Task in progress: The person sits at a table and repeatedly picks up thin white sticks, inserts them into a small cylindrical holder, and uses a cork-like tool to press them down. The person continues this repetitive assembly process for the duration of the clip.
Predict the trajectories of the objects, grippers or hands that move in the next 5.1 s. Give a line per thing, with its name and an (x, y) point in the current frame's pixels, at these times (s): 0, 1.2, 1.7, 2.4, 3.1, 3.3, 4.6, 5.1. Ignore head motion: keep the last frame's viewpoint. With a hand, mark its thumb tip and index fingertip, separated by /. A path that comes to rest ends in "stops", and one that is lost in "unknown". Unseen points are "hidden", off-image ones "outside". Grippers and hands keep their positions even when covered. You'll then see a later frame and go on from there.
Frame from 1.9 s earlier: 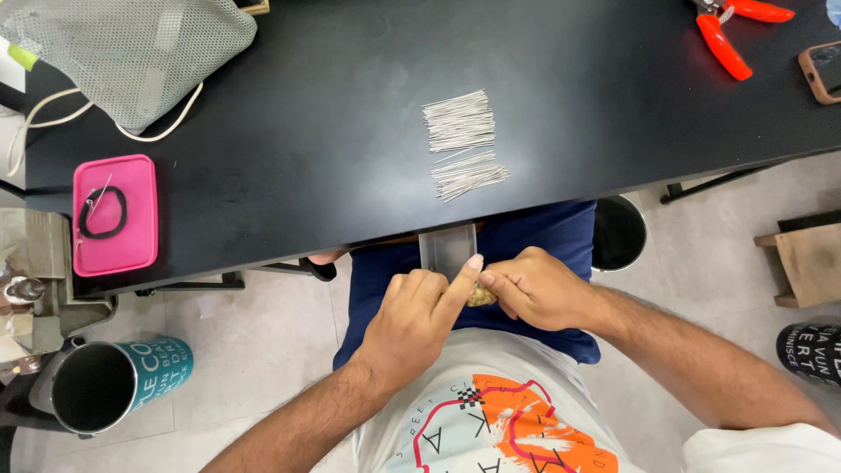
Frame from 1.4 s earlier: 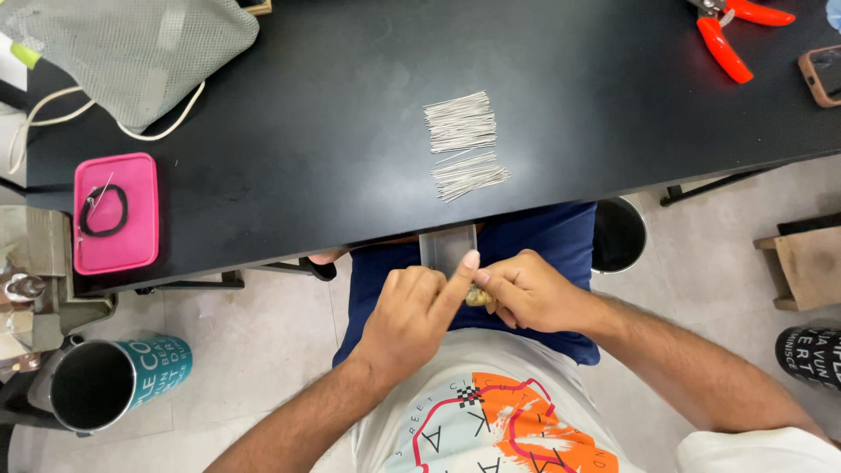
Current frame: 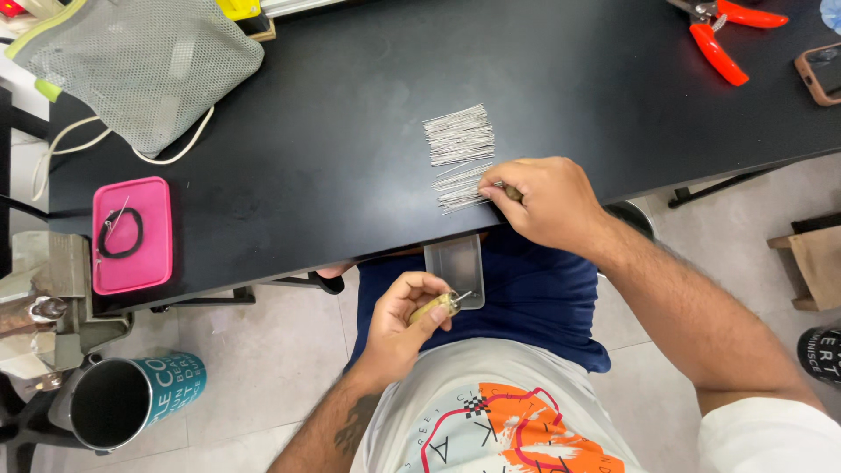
wooden holder with metal pin: (432, 310) (425, 332) (429, 319) (453, 327) hidden hidden hidden (449, 299)
cork-like pressing tool: (510, 192) (528, 300) (497, 308) (490, 325) (485, 311) (479, 305) (480, 304) (516, 253)
thin white stick: hidden (469, 307) (461, 295) (459, 292) (457, 290) hidden hidden hidden
left hand: (445, 309)/(444, 279) (438, 354)/(449, 327) (448, 325)/(449, 301) (465, 329)/(466, 304) (441, 310)/(470, 276) (443, 304)/(464, 288) (437, 297)/(472, 268) (462, 296)/(455, 283)
right hand: (490, 191)/(486, 189) (482, 320)/(478, 304) (497, 328)/(500, 301) (476, 316)/(510, 331) (484, 290)/(500, 327) (482, 288)/(490, 319) (476, 282)/(491, 319) (510, 257)/(494, 238)

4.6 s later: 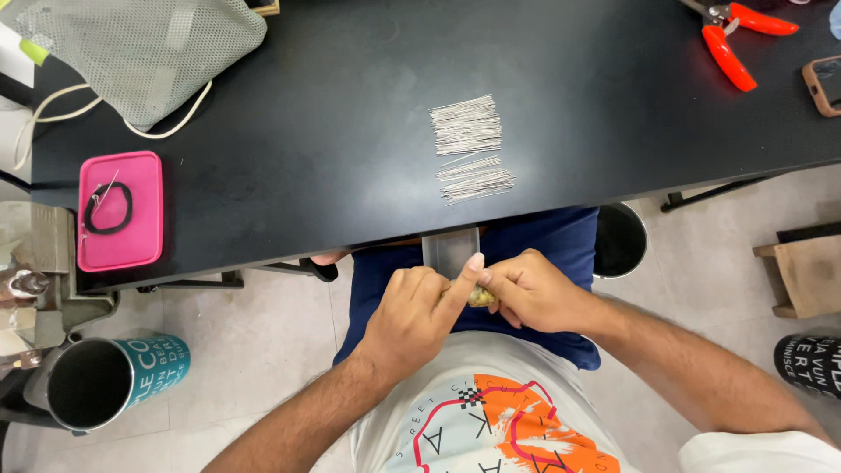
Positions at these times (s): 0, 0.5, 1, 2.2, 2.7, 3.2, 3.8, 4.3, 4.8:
wooden holder with metal pin: hidden (451, 291) (437, 289) (431, 338) (437, 339) (423, 315) (434, 313) (462, 317) hidden
cork-like pressing tool: (482, 297) (520, 248) (508, 192) hidden hidden (515, 269) (486, 306) (496, 316) (481, 299)
thin white stick: hidden hidden hidden (486, 297) (472, 294) (460, 292) (469, 291) (470, 292) hidden
left hand: (442, 288)/(479, 260) (464, 289)/(457, 276) (445, 288)/(448, 268) (442, 351)/(454, 318) (455, 356)/(465, 330) (447, 332)/(447, 305) (454, 317)/(455, 297) (467, 331)/(465, 313) (445, 293)/(471, 268)
right hand: (479, 275)/(492, 313) (514, 252)/(499, 231) (487, 191)/(484, 182) (490, 309)/(478, 325) (483, 317)/(483, 325) (514, 284)/(483, 269) (500, 309)/(502, 295) (496, 272)/(520, 335) (487, 300)/(487, 276)

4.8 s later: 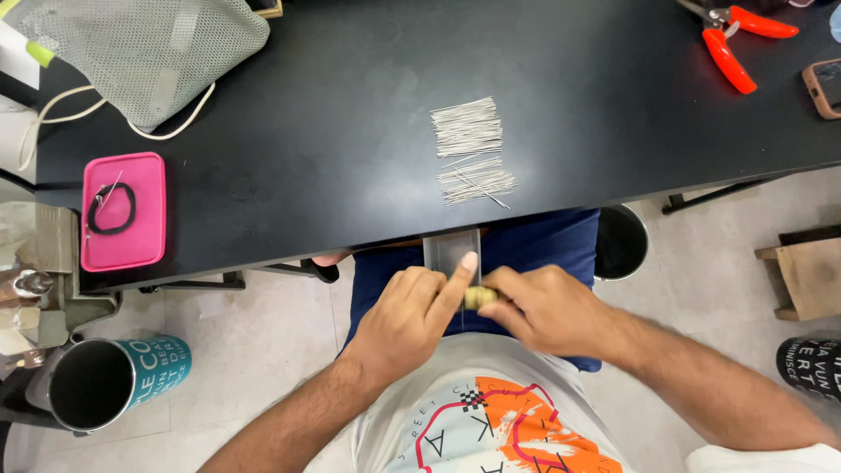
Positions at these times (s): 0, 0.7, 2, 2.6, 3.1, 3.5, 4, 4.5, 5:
wooden holder with metal pin: hidden hidden (451, 291) (437, 291) (429, 310) (435, 317) (425, 322) (433, 336) (425, 314)
cork-like pressing tool: (481, 298) (483, 292) (517, 254) (503, 190) (519, 201) (508, 200) (508, 225) (509, 254) (509, 286)
thin white stick: hidden hidden hidden hidden hidden hidden (462, 310) (462, 300) (462, 290)
left hand: (445, 292)/(471, 267) (448, 293)/(469, 283) (466, 290)/(459, 275) (447, 287)/(448, 269) (439, 305)/(440, 287) (446, 318)/(447, 302) (434, 326)/(442, 308) (450, 354)/(457, 332) (443, 326)/(451, 304)
right hand: (487, 299)/(487, 276) (488, 274)/(501, 318) (511, 256)/(495, 235) (491, 191)/(494, 189) (492, 197)/(485, 193) (485, 192)/(480, 191) (482, 278)/(469, 283) (483, 314)/(483, 321) (508, 295)/(480, 275)

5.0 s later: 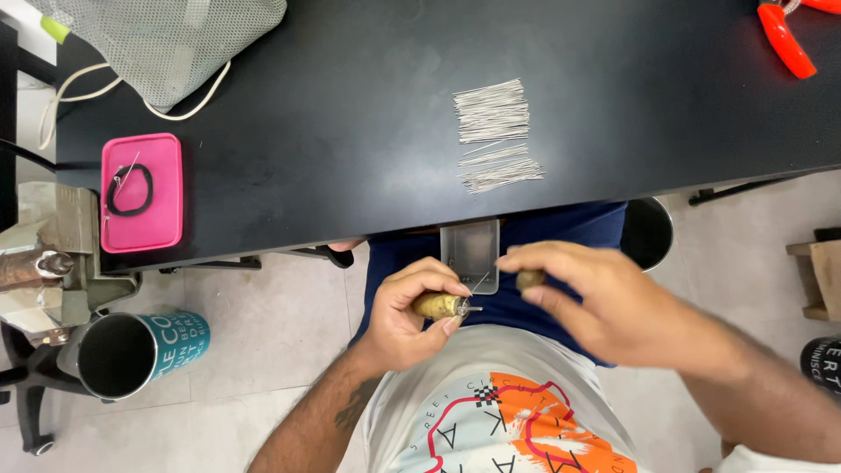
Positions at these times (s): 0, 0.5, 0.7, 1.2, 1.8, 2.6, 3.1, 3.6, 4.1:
wooden holder with metal pin: (440, 306) (449, 304) (455, 309) (472, 313) hidden hidden (472, 284) (478, 275) (456, 280)
cork-like pressing tool: (530, 280) (514, 301) (497, 313) (513, 310) (504, 299) (502, 291) (502, 289) (553, 241) (530, 181)
left hand: (458, 319)/(467, 296) (471, 317)/(473, 293) (476, 317)/(483, 296) (478, 324)/(479, 325) (475, 302)/(492, 292) (467, 283)/(495, 253) (469, 281)/(501, 255) (482, 281)/(479, 268) (466, 276)/(469, 257)
right hand: (528, 289)/(499, 267) (517, 311)/(523, 286) (518, 323)/(507, 329) (508, 266)/(542, 332) (512, 275)/(526, 324) (505, 277)/(514, 297) (503, 264)/(508, 309) (547, 245)/(527, 223) (508, 180)/(511, 173)

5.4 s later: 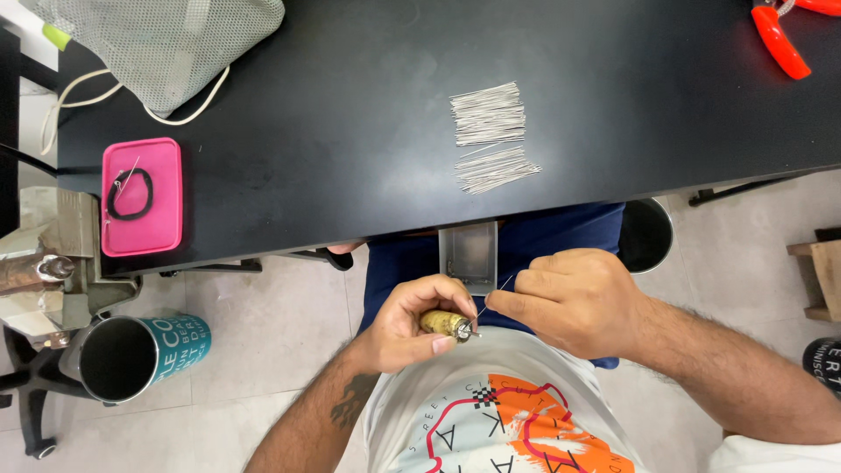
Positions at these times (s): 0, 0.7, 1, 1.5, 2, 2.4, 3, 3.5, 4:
wooden holder with metal pin: (445, 323) (434, 306) (443, 302) (450, 305) hidden hidden hidden hidden (465, 295)
cork-like pressing tool: hidden (521, 284) (507, 294) (489, 308) (500, 302) (502, 297) (497, 285) (493, 281) (499, 272)
thin white stick: (499, 289) (469, 270) (481, 281) (479, 280) (478, 280) (477, 279) hidden hidden hidden
left hand: (453, 343)/(468, 312) (458, 319)/(459, 291) (467, 311)/(466, 288) (470, 313)/(474, 290) (469, 307)/(492, 296) (462, 291)/(496, 272) (460, 286)/(481, 272) (462, 282)/(475, 271) (482, 296)/(473, 257)
right hand: (512, 295)/(488, 302) (521, 296)/(504, 273) (512, 312)/(520, 289) (512, 321)/(497, 315) (506, 275)/(517, 326) (504, 271)/(530, 316) (493, 293)/(489, 272) (488, 306)/(486, 260) (492, 281)/(496, 269)

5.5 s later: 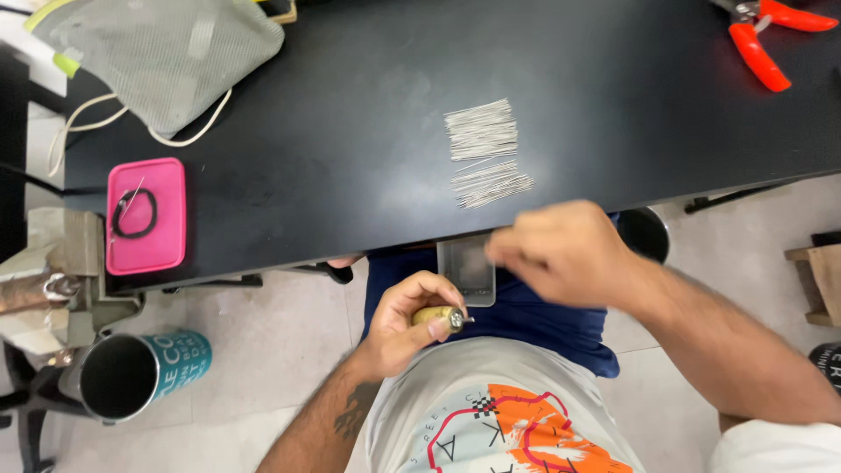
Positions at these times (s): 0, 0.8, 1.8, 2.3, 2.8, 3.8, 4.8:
wooden holder with metal pin: (438, 317) (445, 328) (450, 313) (466, 314) hidden hidden (468, 287)
cork-like pressing tool: hidden hidden (492, 313) (505, 313) (499, 308) (495, 292) (536, 248)
left hand: (447, 314)/(452, 296) (460, 344)/(472, 323) (469, 321)/(473, 299) (472, 320)/(473, 322) (462, 303)/(488, 281) (454, 291)/(490, 262) (474, 289)/(473, 275)
right hand: (494, 250)/(491, 249) (491, 312)/(482, 316) (511, 315)/(502, 321) (503, 273)/(538, 340) (499, 289)/(511, 316) (497, 271)/(516, 307) (527, 252)/(508, 227)

